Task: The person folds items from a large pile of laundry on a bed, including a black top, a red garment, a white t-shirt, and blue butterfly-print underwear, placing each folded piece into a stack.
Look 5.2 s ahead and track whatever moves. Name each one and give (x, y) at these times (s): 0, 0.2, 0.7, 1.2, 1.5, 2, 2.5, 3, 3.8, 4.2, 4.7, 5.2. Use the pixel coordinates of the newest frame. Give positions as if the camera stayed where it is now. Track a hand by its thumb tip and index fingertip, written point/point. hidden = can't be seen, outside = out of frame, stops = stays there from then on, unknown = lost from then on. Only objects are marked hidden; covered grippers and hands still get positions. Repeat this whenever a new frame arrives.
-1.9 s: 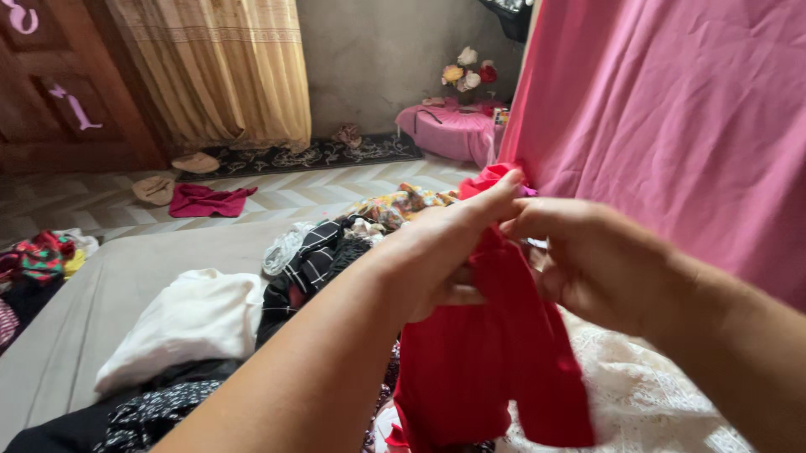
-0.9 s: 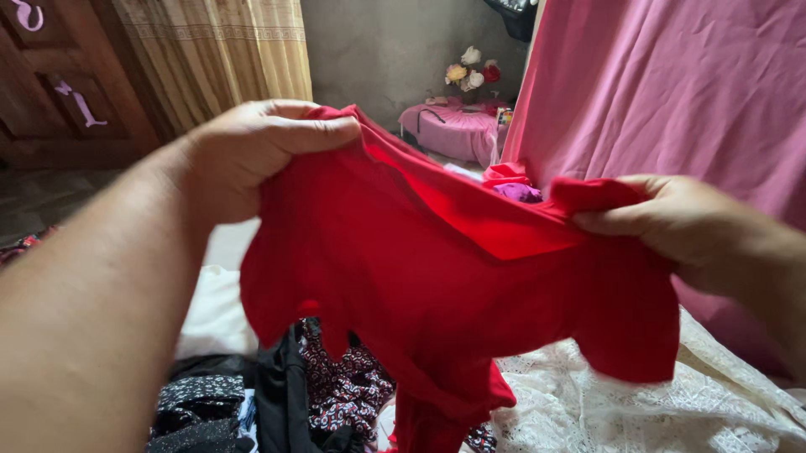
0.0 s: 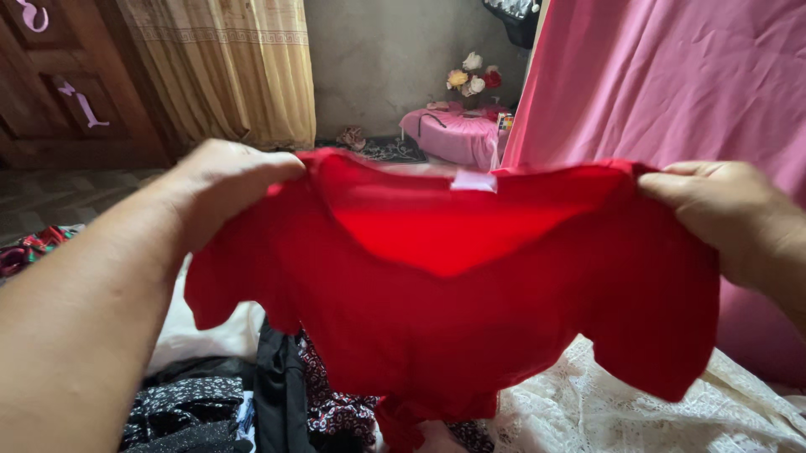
red short-sleeved top: (447, 296) (473, 323) (460, 330) (467, 323) (515, 241) (500, 256) (497, 285) (478, 265) (421, 285) (429, 300) (506, 284) (515, 232)
left hand: (292, 169)/(289, 186) (350, 200)/(368, 225) (497, 193)/(506, 217) (460, 266)/(459, 234) (444, 147)/(467, 165) (380, 168)/(415, 177) (417, 215)/(442, 219) (423, 204)/(428, 170) (393, 176)/(400, 187) (470, 188)/(483, 205) (398, 379)/(408, 372) (356, 259)/(372, 240)
right hand: (645, 177)/(626, 190) (600, 194)/(582, 219) (480, 245)/(458, 222) (543, 188)/(517, 208) (619, 110)/(581, 143) (590, 138)/(558, 160) (621, 145)/(606, 157) (620, 182)/(589, 166) (624, 195)/(608, 186) (535, 269)/(504, 194) (556, 187)/(540, 194) (616, 160)/(617, 161)

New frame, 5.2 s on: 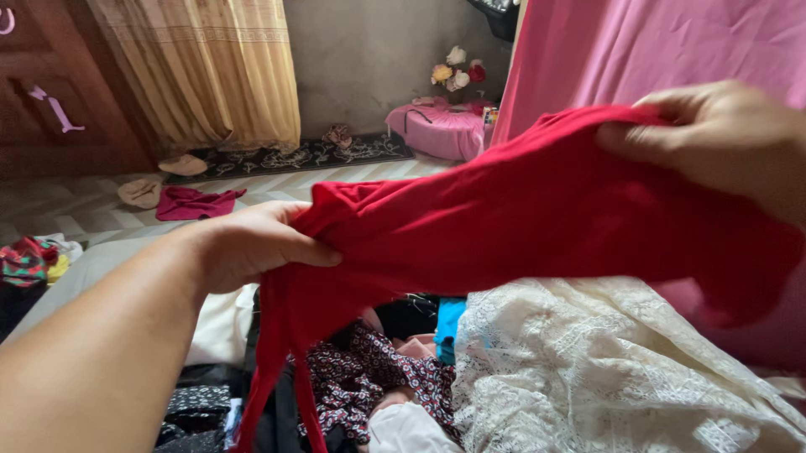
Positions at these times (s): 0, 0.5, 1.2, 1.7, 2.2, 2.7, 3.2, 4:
red short-sleeved top: (510, 220) (527, 283) (552, 396) (546, 417) (525, 434) (522, 435) (534, 427) (592, 426)
left hand: (344, 255)/(360, 234) (331, 224)/(366, 234) (377, 411)/(398, 403) (389, 448)/(395, 421) outside/(393, 443) outside/(386, 444) (374, 439)/(372, 425) (536, 366)/(527, 355)
right hand: (612, 141)/(612, 143) (618, 253)/(595, 234) (675, 413)/(677, 404) (685, 386)/(726, 379) (624, 408)/(638, 382) (627, 389)/(631, 330) (697, 389)/(724, 345) (590, 383)/(558, 391)

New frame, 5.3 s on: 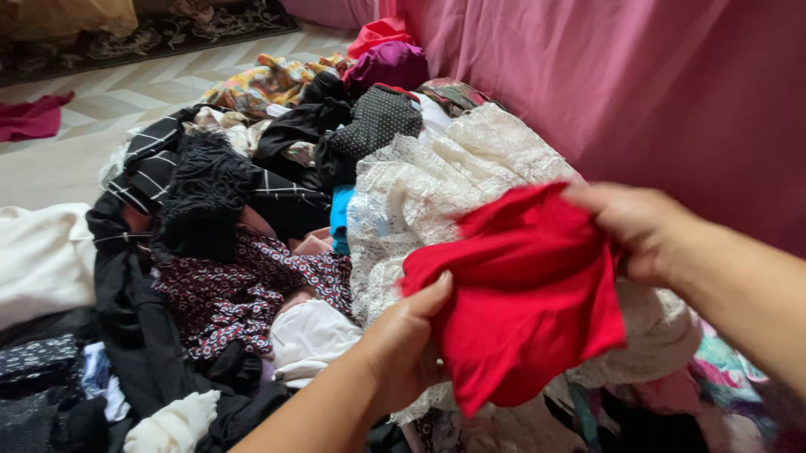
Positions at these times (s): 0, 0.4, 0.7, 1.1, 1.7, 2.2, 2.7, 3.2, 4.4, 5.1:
red short-sleeved top: (523, 296) (512, 300) (512, 298) (515, 295) (532, 319) (487, 222) (455, 214) (440, 158) (427, 73) (312, 162)
left hand: (446, 279)/(479, 293) (441, 287)/(477, 310) (443, 282)/(475, 275) (439, 277)/(476, 288) (426, 262)/(474, 280) (439, 196)/(402, 120) (393, 179)/(420, 154) (351, 130)/(393, 113) (351, 82)/(386, 73) (227, 151)/(302, 132)
right hand: (551, 193)/(536, 205) (629, 195)/(622, 204) (554, 290)/(578, 290) (602, 252)/(635, 264) (554, 262)/(514, 269) (532, 146)/(533, 103) (491, 90)/(467, 107) (441, 62)/(435, 101) (408, 111)/(410, 96) (383, 74)/(346, 91)

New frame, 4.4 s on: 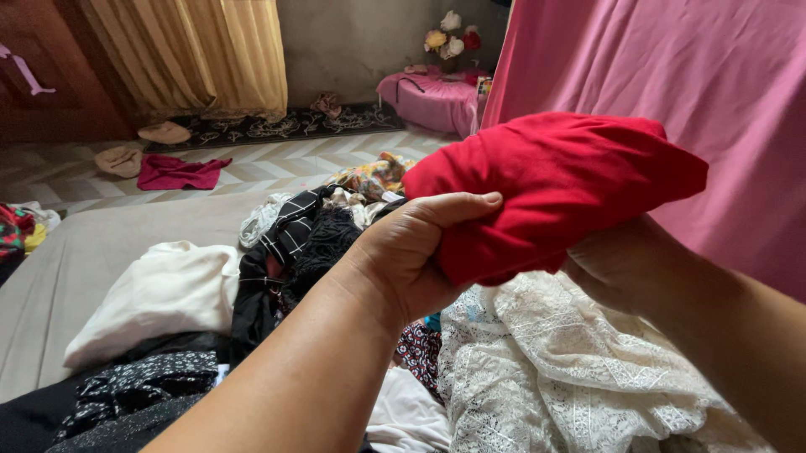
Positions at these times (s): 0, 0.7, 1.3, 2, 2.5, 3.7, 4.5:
red short-sleeved top: (548, 191) (443, 247) (394, 263) (378, 304) (308, 356) (162, 346) (176, 424)
left hand: (496, 197)/(516, 189) (404, 236)/(447, 225) (300, 237)/(381, 232) (266, 257)/(356, 257) (210, 339)/(290, 320) (115, 392)/(163, 349) outside/(146, 358)
right hand: (522, 215)/(525, 203) (510, 188)/(471, 192) (458, 170)/(429, 181) (428, 193)/(401, 220) (393, 298)/(336, 327) (227, 315)/(229, 271) (199, 409)/(214, 366)

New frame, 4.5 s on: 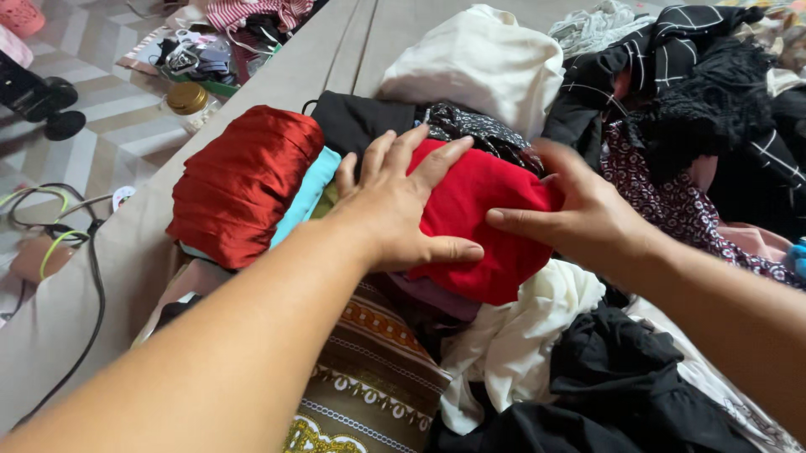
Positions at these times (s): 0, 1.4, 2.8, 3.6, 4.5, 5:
red short-sleeved top: (476, 220) (397, 331) stops
white t-shirt with black print: (705, 371) (705, 371) (675, 347) outside hidden outside
left hand: (478, 261)/(467, 138) (468, 207)/(449, 140) (649, 408)/(665, 343) outside unknown
right hand: (492, 219)/(504, 184) (524, 283)/(530, 177) outside outside unknown

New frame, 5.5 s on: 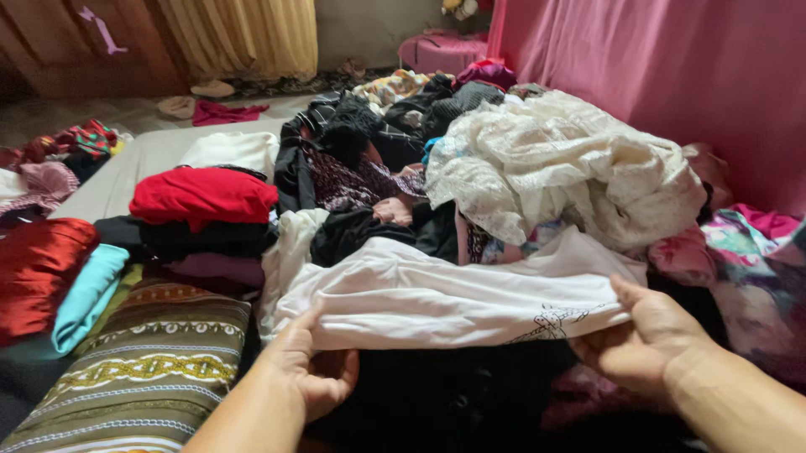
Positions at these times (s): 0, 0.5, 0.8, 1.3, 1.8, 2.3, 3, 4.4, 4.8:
white t-shirt with black print: (453, 299) (393, 217) (344, 325) (334, 338) (340, 344) (360, 337) (375, 313) (348, 328) (337, 329)
left hand: (317, 300)/(321, 319) (166, 198)/(164, 166) (96, 347)/(78, 339) (242, 371)/(249, 299) (221, 358)/(209, 344) (215, 335)/(202, 347) (197, 283)/(195, 274) (164, 317)/(149, 325) (87, 366)/(52, 401)
right hand: (614, 281)/(588, 282) (586, 233)/(573, 225) (551, 342)/(553, 337) (455, 283)/(424, 238) (499, 314)/(524, 288) (599, 344)/(569, 329) (534, 246)/(528, 231) (550, 301)/(589, 345) (523, 301)/(514, 338)

